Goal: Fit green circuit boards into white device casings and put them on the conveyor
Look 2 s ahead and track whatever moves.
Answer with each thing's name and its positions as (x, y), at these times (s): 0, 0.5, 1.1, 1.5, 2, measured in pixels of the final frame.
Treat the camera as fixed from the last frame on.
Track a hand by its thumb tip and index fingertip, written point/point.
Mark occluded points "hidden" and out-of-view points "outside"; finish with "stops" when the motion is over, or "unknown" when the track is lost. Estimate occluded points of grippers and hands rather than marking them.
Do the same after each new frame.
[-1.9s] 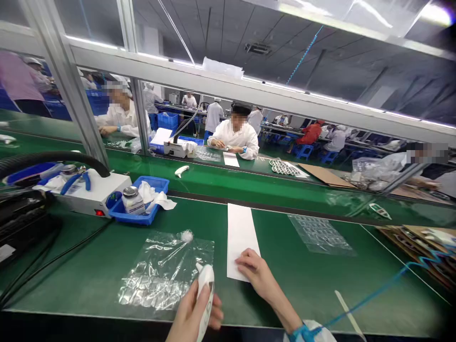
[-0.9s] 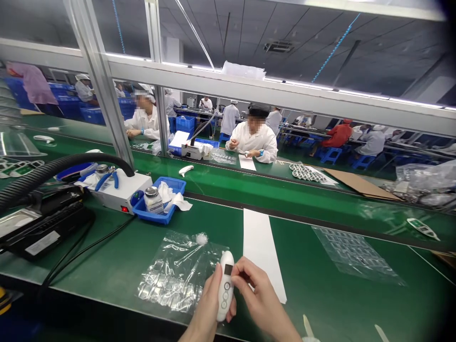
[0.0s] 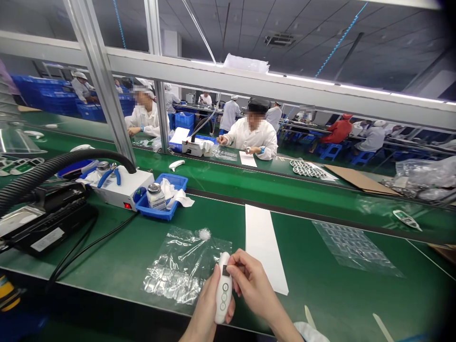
white thermometer casing with button faceplate: (223, 288) (223, 289) (223, 290) (224, 218) (234, 179)
left hand: (220, 263)/(235, 288) (220, 265)/(234, 292) (223, 278)/(227, 301) (188, 249)/(191, 242) unknown
right hand: (228, 263)/(231, 273) (226, 265)/(229, 274) (221, 263)/(220, 276) (233, 206)/(230, 211) (229, 227)/(227, 223)

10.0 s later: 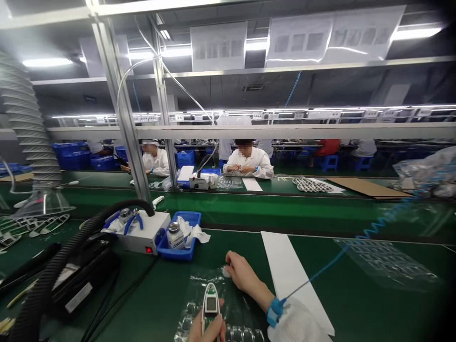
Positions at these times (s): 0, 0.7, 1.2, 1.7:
open white casing with green circuit board: hidden (203, 315) (197, 312) (171, 286)
right hand: (231, 266)/(228, 265) (234, 278)/(227, 277) (234, 276)/(228, 277) (237, 270)/(230, 267)

